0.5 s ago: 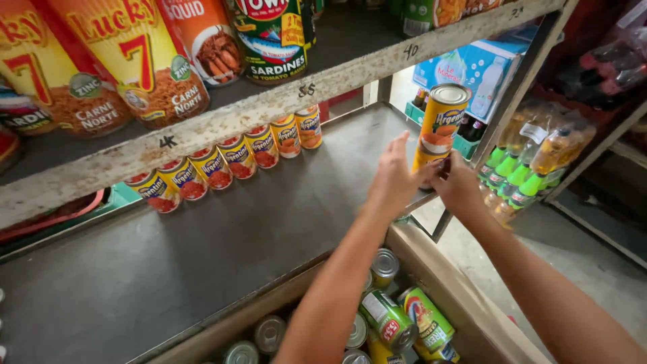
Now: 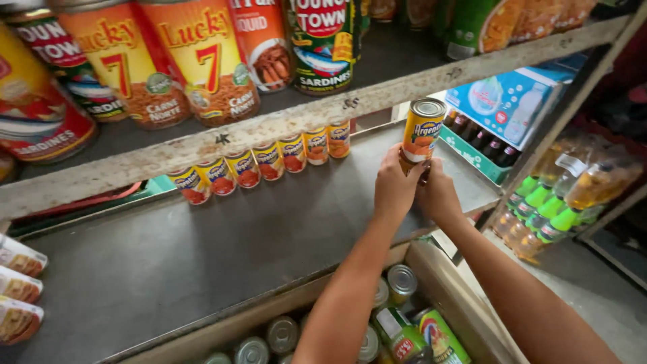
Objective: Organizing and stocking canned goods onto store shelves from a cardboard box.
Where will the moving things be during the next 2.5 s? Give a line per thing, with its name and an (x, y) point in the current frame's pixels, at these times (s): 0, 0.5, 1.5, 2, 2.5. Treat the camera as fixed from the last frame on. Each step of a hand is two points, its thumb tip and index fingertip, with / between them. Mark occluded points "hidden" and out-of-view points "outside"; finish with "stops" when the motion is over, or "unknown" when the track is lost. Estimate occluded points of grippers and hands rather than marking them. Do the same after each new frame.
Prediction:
stack of two yellow-orange Argentina cans: (419, 145) (368, 138) (353, 141) stops
left hand: (423, 162)/(402, 144) (348, 157)/(329, 136) (345, 170)/(328, 142) (345, 172)/(328, 145) (340, 167)/(328, 143)
right hand: (411, 176)/(424, 166) (358, 150)/(375, 136) (347, 142)/(360, 138) (351, 131)/(349, 128) (355, 130)/(361, 124)

